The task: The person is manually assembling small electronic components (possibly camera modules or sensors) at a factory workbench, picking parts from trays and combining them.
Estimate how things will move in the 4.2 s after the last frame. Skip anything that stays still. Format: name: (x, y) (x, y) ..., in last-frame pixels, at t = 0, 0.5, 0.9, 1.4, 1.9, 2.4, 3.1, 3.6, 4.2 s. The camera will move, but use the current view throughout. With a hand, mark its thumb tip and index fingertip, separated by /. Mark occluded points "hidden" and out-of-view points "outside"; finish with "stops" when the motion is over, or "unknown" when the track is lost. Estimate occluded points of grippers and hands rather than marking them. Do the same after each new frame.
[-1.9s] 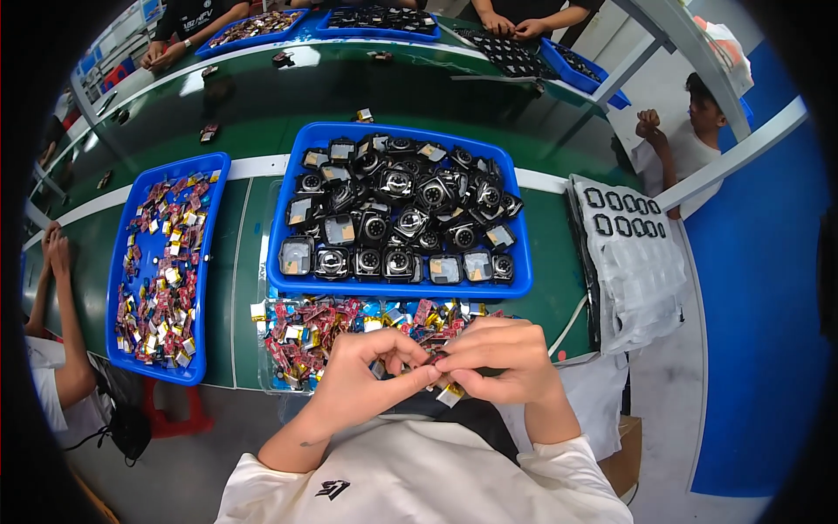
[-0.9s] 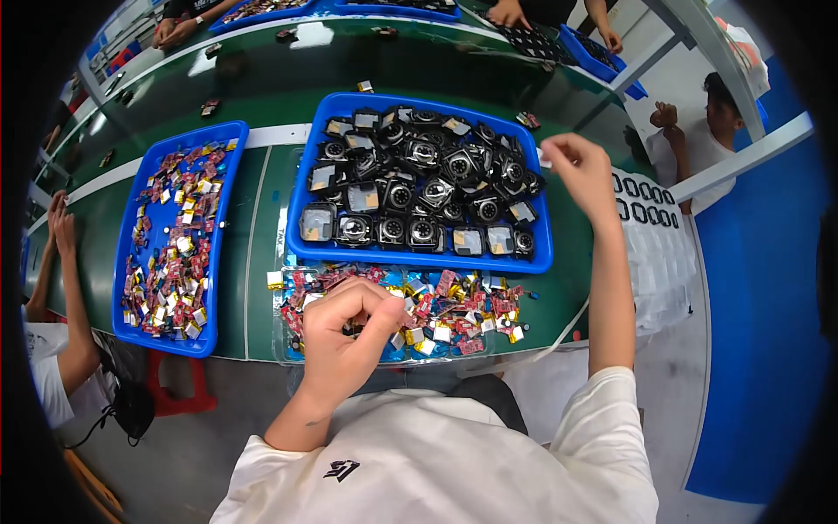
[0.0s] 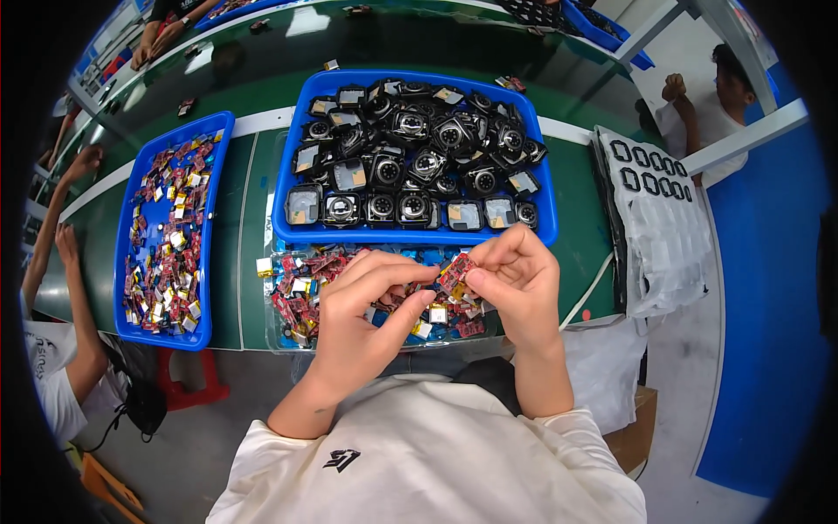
red circuit board with battery: (454, 272) (447, 283) (443, 289) (437, 288) (417, 303) (413, 302) (403, 313) (401, 315) (405, 320)
left hand: (428, 296)/(431, 270) (423, 304)/(420, 298) (431, 301)/(425, 287) (428, 297)/(418, 291) (441, 315)/(439, 305) (439, 311)/(439, 302) (431, 322)/(431, 314) (432, 322)/(429, 318) (439, 330)/(435, 323)
right hand: (469, 278)/(477, 263) (461, 281)/(462, 264) (448, 297)/(448, 271) (452, 300)/(450, 277) (461, 306)/(456, 286) (468, 299)/(474, 293) (514, 220)/(523, 222) (503, 214)/(518, 210) (513, 213)/(512, 190)

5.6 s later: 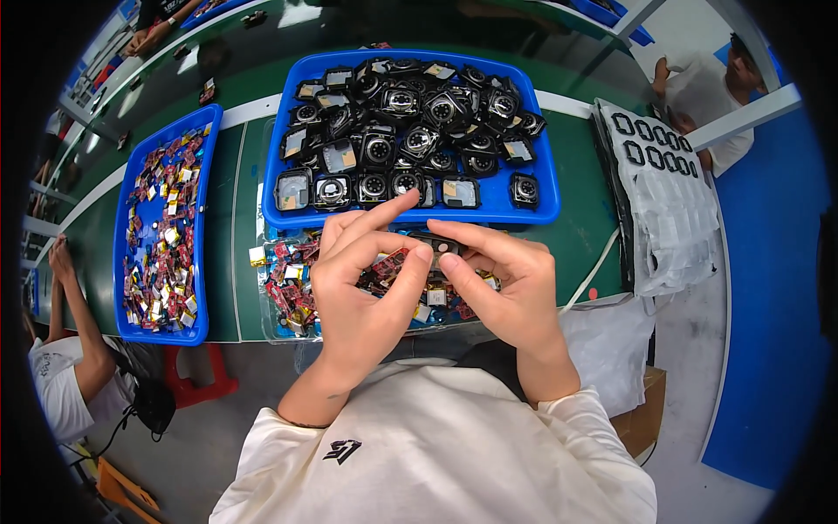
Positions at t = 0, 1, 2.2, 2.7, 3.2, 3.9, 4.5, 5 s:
red circuit board with battery: (393, 263) (426, 251) (498, 62) (520, 60) (445, 44) stops
black watch case: (435, 246) (462, 240) (501, 99) (522, 62) (445, 46) stops
left hand: (422, 254)/(421, 247) (423, 260)/(418, 247) (426, 272)/(416, 263) (466, 335)/(445, 322) (480, 376)/(454, 361) outside (363, 367)/(322, 355) (351, 291)/(350, 269)
right hand: (447, 259)/(436, 221) (458, 238)/(463, 216) (515, 61)/(514, 55) (531, 57)/(535, 57) (458, 280)/(449, 270) (484, 238)/(476, 224) (496, 250)/(498, 233) (465, 285)/(468, 251)

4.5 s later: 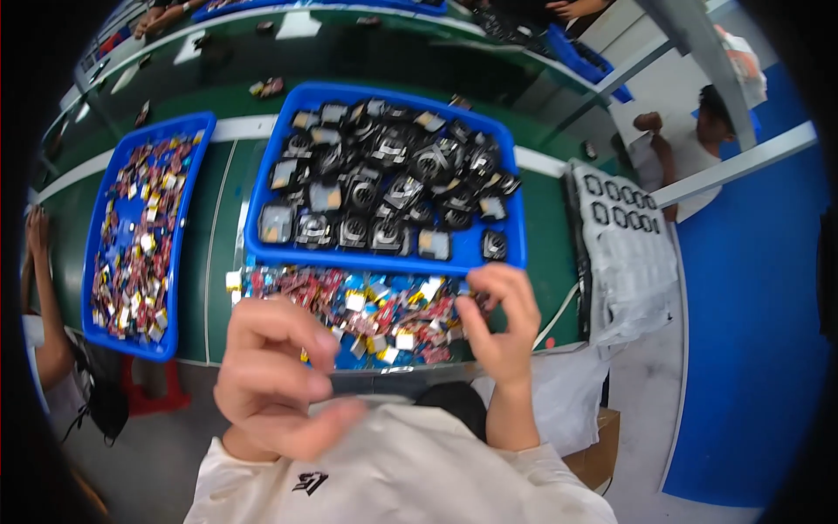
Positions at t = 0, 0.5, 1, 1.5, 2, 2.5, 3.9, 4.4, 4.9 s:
red circuit board with battery: hidden (429, 322) (408, 311) (402, 318) (402, 326) (393, 345) (378, 358) stops
black watch case: (494, 244) (494, 244) (494, 244) (494, 244) (494, 244) (494, 244) (494, 244) (495, 261) (450, 308)
left hand: (350, 403)/(316, 392) (327, 327)/(331, 306) (379, 326)/(386, 308) (385, 322)/(386, 300) (382, 336)/(382, 327) (398, 355)/(392, 345) (393, 363)/(393, 354) (396, 367)/(395, 360) (403, 358)/(401, 354)
right hand: (466, 298)/(470, 283) (435, 329)/(441, 299) (421, 341)/(422, 317) (409, 327)/(419, 303) (418, 335)/(428, 329) (431, 339)/(428, 328) (454, 308)/(462, 289) (479, 283)/(489, 252) (448, 311)/(452, 291)

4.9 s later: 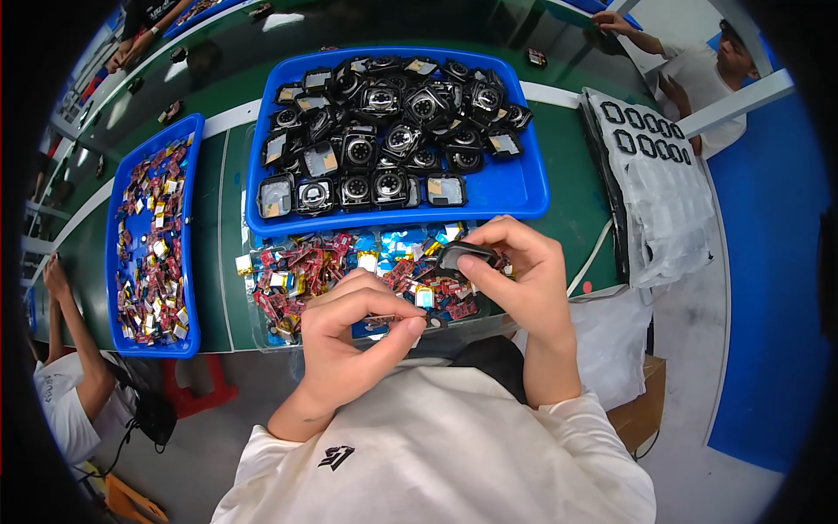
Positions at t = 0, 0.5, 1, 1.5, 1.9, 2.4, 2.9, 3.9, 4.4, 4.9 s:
red circuit board with battery: (385, 321) (387, 295) (390, 287) (418, 279) (427, 280) (431, 290) (551, 95) (570, 65) stops
black watch case: (465, 259) (425, 275) (426, 272) (447, 270) (449, 286) (455, 296) (563, 104) (572, 67) stops
red circuit board with battery: hidden hidden hidden hidden hidden hidden hidden hidden (464, 239) (431, 283)
left hand: (417, 320)/(413, 316) (409, 286)/(405, 284) (412, 280)/(408, 277) (411, 293)/(405, 281) (417, 296)/(408, 284) (415, 305)/(408, 289) (391, 303)/(377, 250) (405, 307)/(407, 286) (415, 312)/(413, 289) (419, 305)/(411, 287)
right hand: (464, 263)/(465, 241) (429, 289)/(419, 253) (433, 273)/(422, 252) (441, 269)/(444, 246) (436, 286)/(445, 261) (445, 304)/(439, 285) (586, 134)/(573, 106) (536, 216)/(532, 187) (476, 240)/(479, 227) (439, 291)/(438, 248)

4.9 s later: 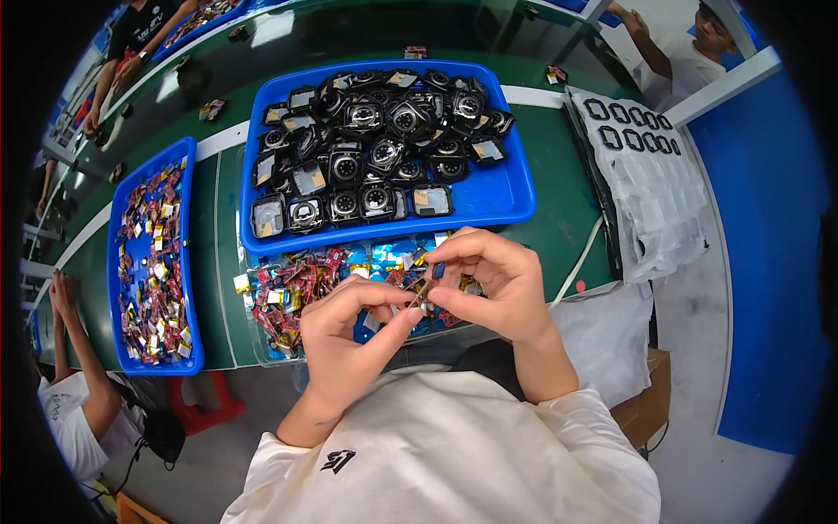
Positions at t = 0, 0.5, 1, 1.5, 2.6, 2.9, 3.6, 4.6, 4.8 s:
red circuit board with battery: (423, 291) (418, 317) (405, 314) (408, 318) (377, 342) (350, 328) (346, 344) (345, 304) (351, 298)
black watch case: (431, 200) (431, 200) (431, 200) (431, 200) (431, 200) (431, 200) (453, 200) (399, 269) (398, 266)
left hand: (412, 313)/(403, 296) (401, 322)/(407, 314) (408, 323)/(397, 297) (419, 317)/(416, 303) (418, 342)/(412, 335) (389, 321)/(387, 315) (405, 327)/(403, 325) (393, 289)/(388, 283) (388, 283)/(385, 279)
right hand: (431, 298)/(427, 256) (434, 313)/(427, 286) (430, 299)/(433, 273) (436, 288)/(441, 281) (439, 311)/(437, 314) (447, 253)/(444, 244) (461, 204)/(458, 184) (418, 273)/(403, 239) (414, 274)/(401, 242)

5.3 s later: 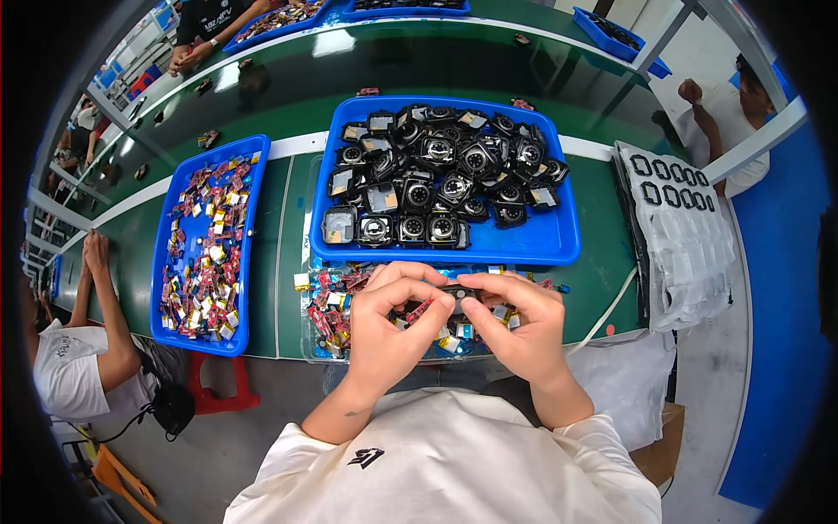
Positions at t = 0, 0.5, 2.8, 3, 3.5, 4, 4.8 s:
red circuit board with battery: (419, 312) (444, 292) (590, 112) (577, 118) stops
black watch case: (458, 293) (471, 285) (593, 117) (578, 120) stops
red circuit board with battery: hidden hidden hidden (534, 286) (534, 286) (553, 283) (467, 350)
left hand: (448, 303)/(446, 297) (447, 303)/(444, 288) (443, 332)/(450, 316) (441, 330)/(446, 316) (447, 331)/(452, 318) (447, 335)/(451, 326) (457, 356)/(452, 312)
right hand: (469, 300)/(466, 278) (480, 282)/(485, 267) (596, 134)/(600, 123) (571, 239)/(571, 225) (527, 296)/(530, 281) (551, 287)/(557, 273) (470, 351)/(479, 338)

